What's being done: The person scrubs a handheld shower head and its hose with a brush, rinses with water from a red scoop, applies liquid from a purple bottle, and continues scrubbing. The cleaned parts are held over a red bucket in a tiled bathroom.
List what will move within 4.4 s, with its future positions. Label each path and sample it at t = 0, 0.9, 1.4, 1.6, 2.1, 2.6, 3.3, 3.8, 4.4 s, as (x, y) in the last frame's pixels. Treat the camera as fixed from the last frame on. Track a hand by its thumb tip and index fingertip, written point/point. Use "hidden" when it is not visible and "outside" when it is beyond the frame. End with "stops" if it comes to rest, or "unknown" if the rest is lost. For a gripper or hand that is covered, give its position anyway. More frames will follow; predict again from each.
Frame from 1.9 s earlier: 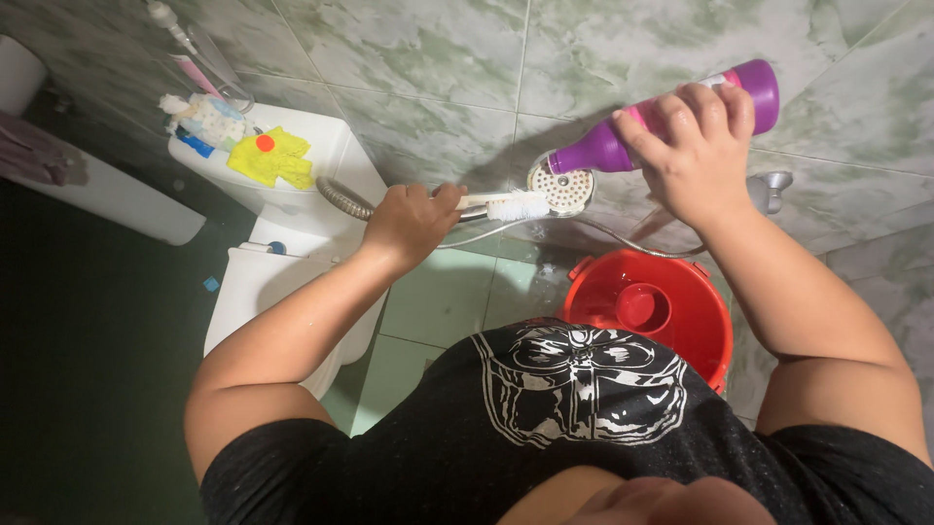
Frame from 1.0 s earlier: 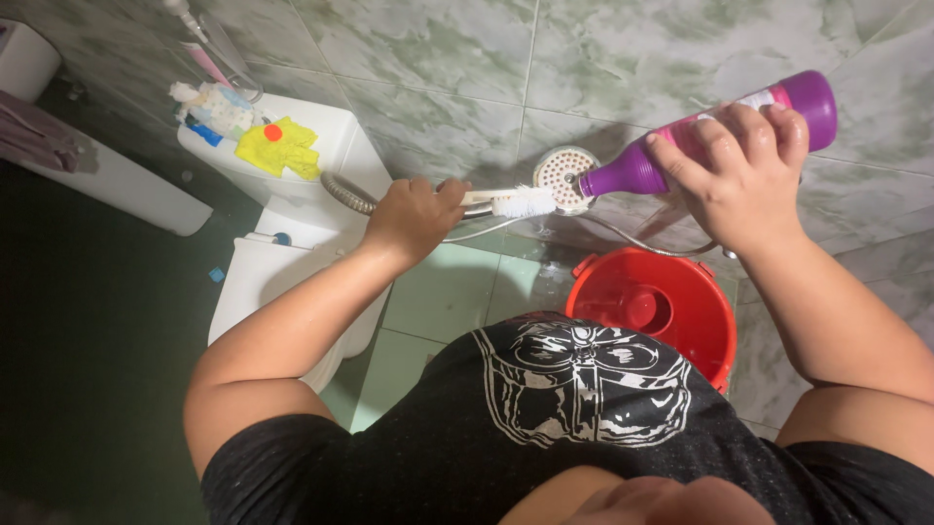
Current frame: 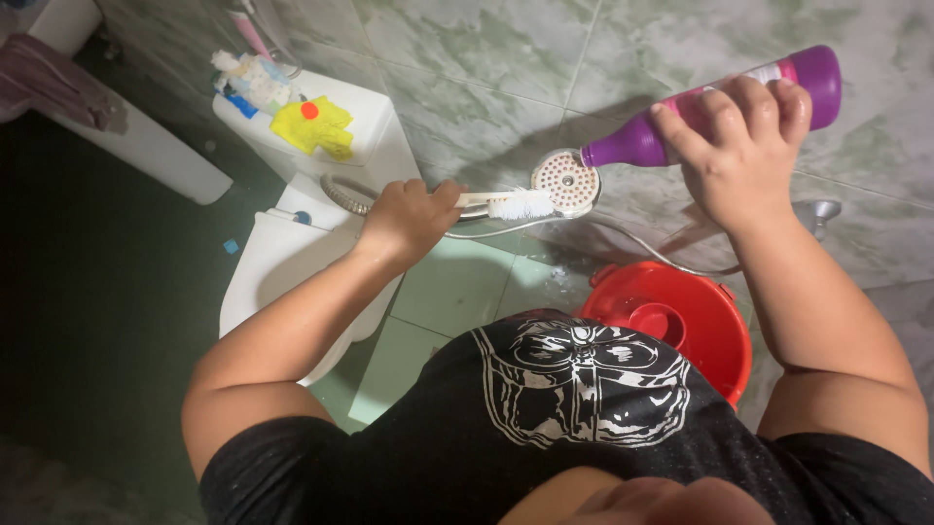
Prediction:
purple bottle: (712, 117) (602, 111) (400, 76) (389, 58) (382, 29) stops
chrome handheld shower head with hose: (514, 204) (470, 201) (407, 176) (392, 167) (455, 149) (575, 191) (684, 240) (724, 252) (769, 233)
white scrub brush: (502, 201) (457, 200) (397, 178) (382, 166) (446, 149) (572, 198) (645, 203) (692, 234) (731, 210)
left hand: (436, 213)/(456, 193) (404, 210)/(407, 203) (349, 199)/(356, 179) (332, 202)/(341, 178) (401, 176)/(402, 171) (526, 217)/(526, 208) (631, 251)/(622, 245) (658, 283)/(653, 273) (695, 264)/(691, 259)
right hand: (690, 124)/(659, 111) (590, 145)/(614, 83) (394, 94)/(400, 54) (381, 78)/(387, 34) (465, 203)/(446, 196) (546, 212)/(534, 207) (664, 249)/(652, 244) (706, 265)/(692, 251) (721, 218)/(690, 207)

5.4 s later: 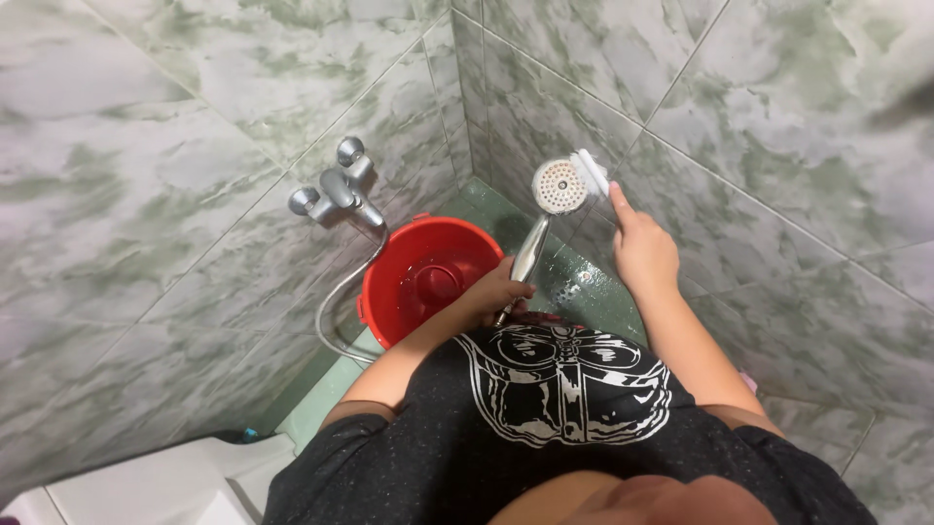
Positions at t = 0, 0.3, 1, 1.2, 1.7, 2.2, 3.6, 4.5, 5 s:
chrome handheld shower head with hose: (541, 226) (544, 224) (543, 224) (548, 229) (550, 231) (549, 226) (541, 218) (529, 206) (522, 194)
white scrub brush: (598, 179) (576, 198) (572, 190) (603, 195) (607, 190) (612, 183) (597, 194) (550, 186) (531, 209)
left hand: (532, 290)/(526, 261) (533, 290)/(526, 261) (535, 288)/(527, 259) (535, 292)/(527, 261) (537, 294)/(531, 262) (536, 291)/(531, 258) (528, 284)/(523, 253) (519, 275)/(513, 244) (515, 261)/(508, 243)
right hand: (622, 230)/(612, 187) (604, 244)/(589, 207) (603, 238)/(587, 197) (626, 240)/(614, 200) (632, 240)/(621, 199) (634, 230)/(626, 192) (629, 242)/(609, 197) (589, 236)/(570, 199) (572, 254)/(547, 216)

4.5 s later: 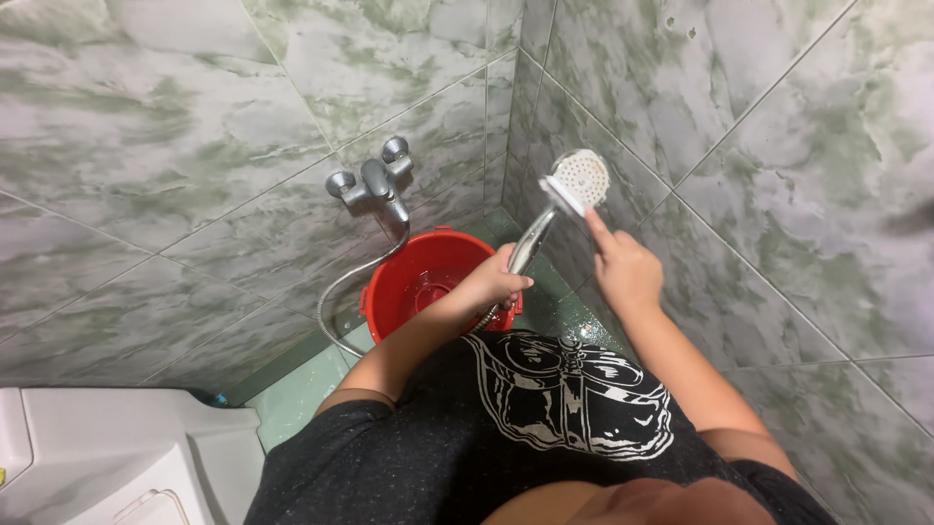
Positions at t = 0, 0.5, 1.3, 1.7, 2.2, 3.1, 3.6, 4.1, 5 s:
chrome handheld shower head with hose: (547, 217) (543, 205) (563, 200) (581, 206) (584, 219) (564, 30) outside outside outside
white scrub brush: (571, 200) (550, 219) (583, 197) (608, 191) (608, 183) (562, 153) (566, 151) (591, 128) (601, 168)
left hand: (530, 282)/(527, 253) (529, 268)/(523, 251) (538, 274)/(546, 256) (534, 283)/(563, 261) (547, 258)/(566, 234) (532, 62)/(577, 68) (554, 17)/(601, 7) (569, 11)/outside (598, 43)/(601, 38)
right hand: (603, 252)/(589, 214) (584, 267)/(565, 227) (617, 248)/(602, 210) (640, 233)/(628, 203) (634, 236)/(629, 194) (597, 203)/(587, 160) (606, 199)/(594, 166) (620, 185)/(617, 152) (654, 189)/(628, 176)

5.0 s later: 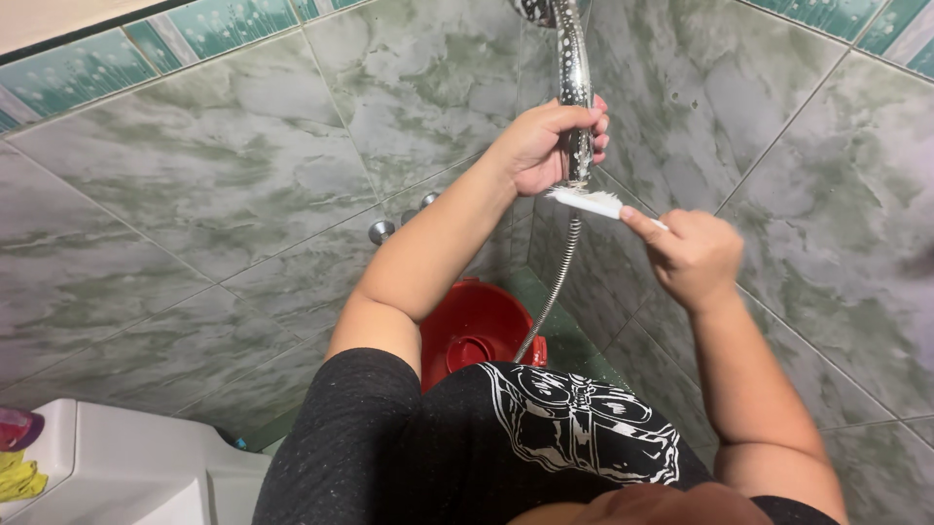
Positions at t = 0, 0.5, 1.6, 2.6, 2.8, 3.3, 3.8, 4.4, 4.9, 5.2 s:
chrome handheld shower head with hose: (574, 73) (583, 88) (590, 115) (560, 121) (593, 124) (551, 112) (502, 132) (445, 165) (485, 192) (451, 175)
white scrub brush: (601, 207) (586, 206) (569, 215) (593, 222) (564, 225) (649, 206) (646, 198) (617, 167) (566, 202) (544, 207)
left hand: (595, 111)/(598, 109) (601, 113)/(599, 125) (597, 136)/(604, 150) (574, 143)/(581, 153) (600, 156)/(600, 164) (557, 131)/(579, 111) (547, 144)/(532, 129) (506, 172)/(508, 162) (523, 171)/(516, 175) (496, 157)/(497, 162)
right hand: (648, 226)/(623, 212) (644, 217)/(611, 204) (626, 235)/(599, 218) (638, 241)/(612, 221) (617, 244)/(591, 229) (668, 240)/(672, 210) (589, 254)/(646, 204) (587, 227)/(603, 185) (560, 247)/(583, 199) (552, 247)/(563, 196)

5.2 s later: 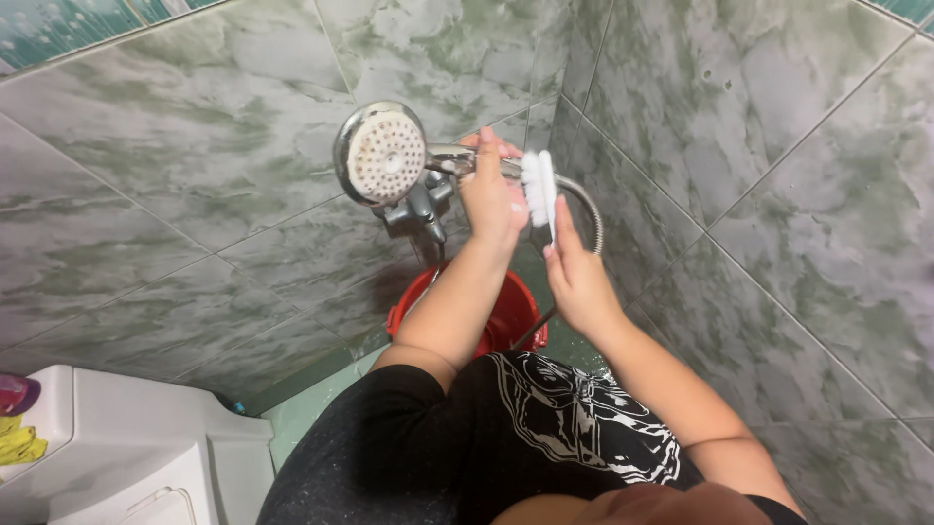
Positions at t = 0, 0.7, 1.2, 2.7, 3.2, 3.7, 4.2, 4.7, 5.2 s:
chrome handheld shower head with hose: (439, 157) (458, 162) (449, 145) (433, 105) (458, 46) (570, 57) (553, 48) (466, 63) (471, 120)
white scrub brush: (544, 197) (551, 214) (572, 204) (574, 198) (552, 205) (600, 177) (601, 184) (574, 184) (558, 202)
left hand: (490, 137)/(491, 142) (504, 150)/(502, 158) (495, 128)/(489, 139) (495, 87)/(482, 97) (514, 37)/(509, 55) (601, 17)/(581, 46) (590, 30)/(571, 56) (504, 46)/(504, 72) (510, 105)/(509, 122)
right hand: (552, 241)/(566, 185) (558, 264)/(572, 211) (563, 249)/(588, 203) (557, 243)/(593, 196) (604, 239)/(566, 211) (665, 202)/(616, 191) (672, 210)/(622, 197) (633, 215)/(597, 195) (607, 237)/(576, 209)

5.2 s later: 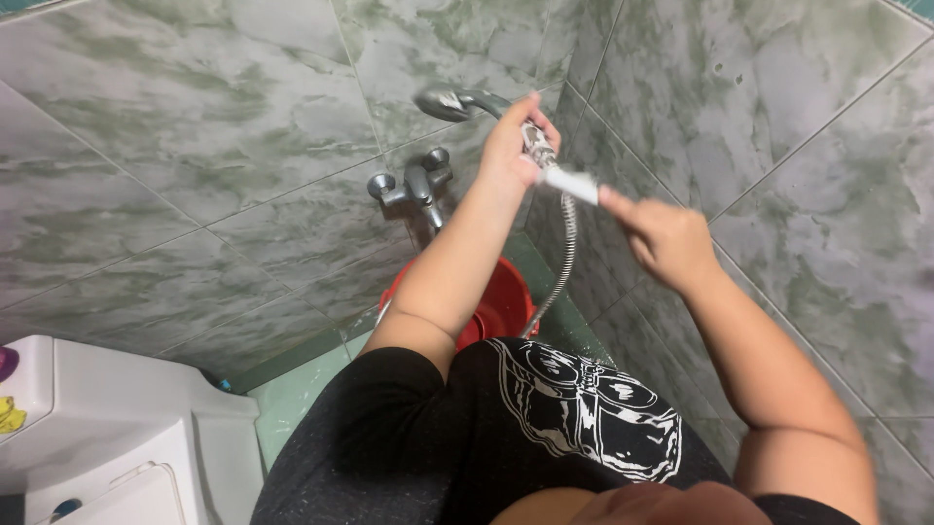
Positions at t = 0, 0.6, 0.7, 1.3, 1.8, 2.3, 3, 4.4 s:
chrome handheld shower head with hose: (489, 104) (479, 116) (476, 112) (482, 113) (443, 58) (429, 92) (443, 155) (446, 173)
white scrub brush: (581, 188) (550, 191) (550, 173) (549, 182) (564, 181) (567, 201) (579, 168) (560, 196)
left hand: (530, 88)/(528, 106) (485, 110)/(509, 122) (484, 107)/(511, 119) (485, 98)/(508, 116) (444, 59)/(479, 59) (450, 73)/(480, 79) (487, 109)/(504, 129) (476, 131)/(492, 148)
right hand: (630, 224)/(601, 195) (578, 232)/(573, 199) (572, 219)/(571, 184) (563, 229)/(568, 193) (566, 232)/(577, 189) (552, 235)/(581, 190) (556, 216)/(591, 177) (549, 238)/(569, 201)

